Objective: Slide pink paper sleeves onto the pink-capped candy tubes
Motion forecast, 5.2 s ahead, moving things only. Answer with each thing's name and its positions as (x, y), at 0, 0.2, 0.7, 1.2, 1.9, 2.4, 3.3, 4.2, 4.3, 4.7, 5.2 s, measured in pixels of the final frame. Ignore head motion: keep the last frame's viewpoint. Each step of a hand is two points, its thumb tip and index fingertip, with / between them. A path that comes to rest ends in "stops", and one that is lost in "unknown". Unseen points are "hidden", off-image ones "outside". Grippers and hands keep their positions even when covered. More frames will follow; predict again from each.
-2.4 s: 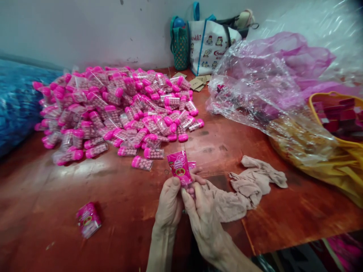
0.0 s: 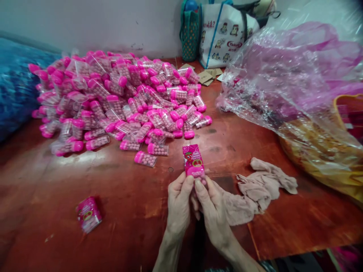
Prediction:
pink printed sleeve: (193, 160) (189, 159) (203, 162) (203, 164) (197, 177) (189, 177) hidden (99, 197) stops
pink-capped candy tube: (197, 181) (193, 179) (203, 184) (202, 181) (198, 192) (191, 184) hidden (100, 199) stops
left hand: (192, 176)/(200, 172) (192, 175)/(197, 168) (205, 182)/(207, 172) (203, 179)/(201, 178) (197, 178)/(200, 180) (189, 175)/(195, 177) unknown
right hand: (197, 183)/(191, 188) (194, 181)/(187, 181) (206, 172)/(200, 175) (200, 178)/(197, 176) (197, 187)/(194, 188) (191, 194)/(191, 192) (221, 206)/(221, 192) (223, 194)/(220, 204) (223, 190)/(220, 198) (202, 178)/(200, 175) (205, 172)/(199, 170)

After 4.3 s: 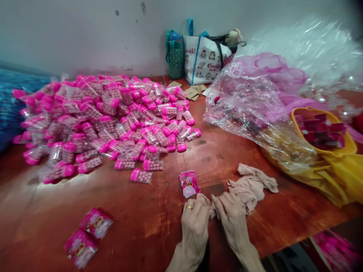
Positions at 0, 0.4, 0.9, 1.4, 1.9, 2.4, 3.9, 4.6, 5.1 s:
pink printed sleeve: (189, 184) (186, 180) (189, 182) (190, 181) (195, 177) (189, 179) (173, 187) (163, 192) (161, 200)
left hand: (204, 208)/(209, 210) (181, 192)/(178, 183) (202, 211)/(205, 206) (202, 208)/(203, 208) (178, 191)/(177, 183) (186, 181)/(185, 182) (172, 179)/(170, 177) (164, 187)/(153, 184) (163, 191)/(164, 191)
right hand: (217, 198)/(215, 206) (197, 189)/(195, 186) (200, 182)/(194, 182) (202, 177)/(195, 179) (206, 175)/(201, 180) (191, 186)/(190, 185) (177, 186)/(174, 196) (171, 189)/(169, 199) (171, 193)/(173, 203)

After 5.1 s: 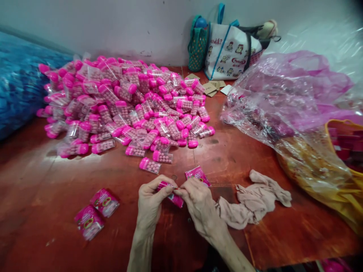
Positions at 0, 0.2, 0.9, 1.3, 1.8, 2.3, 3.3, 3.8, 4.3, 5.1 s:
pink printed sleeve: (171, 193) (165, 186) (165, 185) (157, 190) (133, 190) (130, 181) (144, 183) (147, 185) stops
pink-capped candy tube: (150, 165) (150, 165) (150, 165) (150, 165) (148, 166) (168, 174) (172, 193) (176, 197) (176, 195) (174, 191)
left hand: (173, 184)/(173, 185) (163, 177)/(164, 179) (158, 178)/(163, 178) (152, 189)/(155, 186) (123, 186)/(123, 185) (120, 177)/(123, 177) (141, 177)/(147, 170) (143, 178)/(150, 170) (148, 180)/(152, 174) (149, 177)/(155, 175)
right hand: (180, 188)/(181, 197) (187, 183)/(184, 186) (169, 203)/(167, 188) (172, 196)/(163, 192) (151, 170)/(147, 167) (159, 178)/(159, 172) (160, 202)/(156, 186) (164, 207)/(161, 194) (166, 202)/(164, 188) (165, 196)/(163, 186)

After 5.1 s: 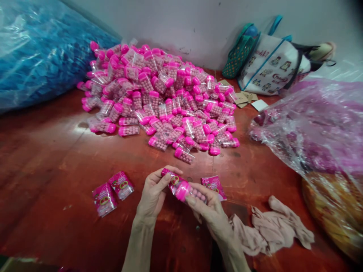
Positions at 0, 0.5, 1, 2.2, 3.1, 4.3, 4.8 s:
pink printed sleeve: (172, 180) (175, 177) (179, 169) (189, 168) (181, 179) (216, 186) (231, 193)
pink-capped candy tube: (192, 194) (192, 189) (195, 186) (201, 188) (195, 204) (203, 201) (215, 205)
left hand: (173, 173)/(179, 172) (175, 177)/(178, 172) (182, 175)/(182, 170) (194, 182)/(195, 178) (190, 195)/(191, 190) (201, 210)/(207, 201) (210, 214)/(216, 209)
right hand: (188, 197)/(184, 186) (192, 191)/(190, 179) (193, 188)/(193, 176) (195, 190)/(199, 176) (191, 208)/(194, 181) (203, 198)/(201, 196) (211, 197)/(209, 195)

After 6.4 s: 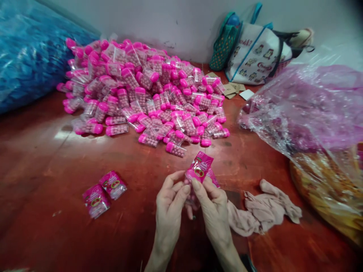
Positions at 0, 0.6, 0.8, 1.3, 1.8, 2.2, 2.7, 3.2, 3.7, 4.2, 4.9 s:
pink printed sleeve: (200, 167) (182, 167) (187, 171) (169, 169) (179, 176) (179, 178) (109, 185) (102, 184) stops
pink-capped candy tube: (192, 187) (183, 189) (191, 189) (180, 184) (184, 184) (183, 184) (110, 189) (103, 186) stops
left hand: (189, 186)/(187, 176) (182, 177)/(183, 177) (188, 183)/(190, 180) (174, 172)/(181, 174) (185, 181)/(189, 181) (186, 182)/(190, 179) (117, 187)/(109, 181) (161, 192)/(155, 184) (230, 205)/(226, 212) (203, 186)/(205, 180) (203, 188)/(205, 182)
right hand: (194, 183)/(187, 183) (184, 193)/(181, 191) (191, 189)/(189, 186) (183, 193)/(180, 188) (181, 192)/(185, 192) (179, 193)/(186, 193) (203, 186)/(201, 191) unknown

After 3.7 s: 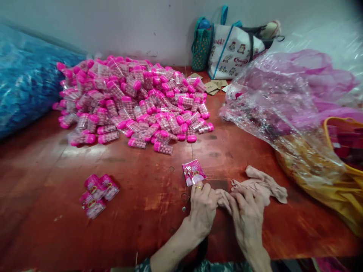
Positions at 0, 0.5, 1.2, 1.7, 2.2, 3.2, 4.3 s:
pink printed sleeve: (193, 172) (192, 171) (198, 169) (193, 176) (189, 181) (177, 185) (173, 183)
left hand: (217, 194)/(214, 201) (189, 178)/(191, 173) (190, 180)/(191, 175) (191, 172)/(191, 172) (189, 175)/(187, 175) (179, 177)/(172, 169) (165, 173)/(165, 175)

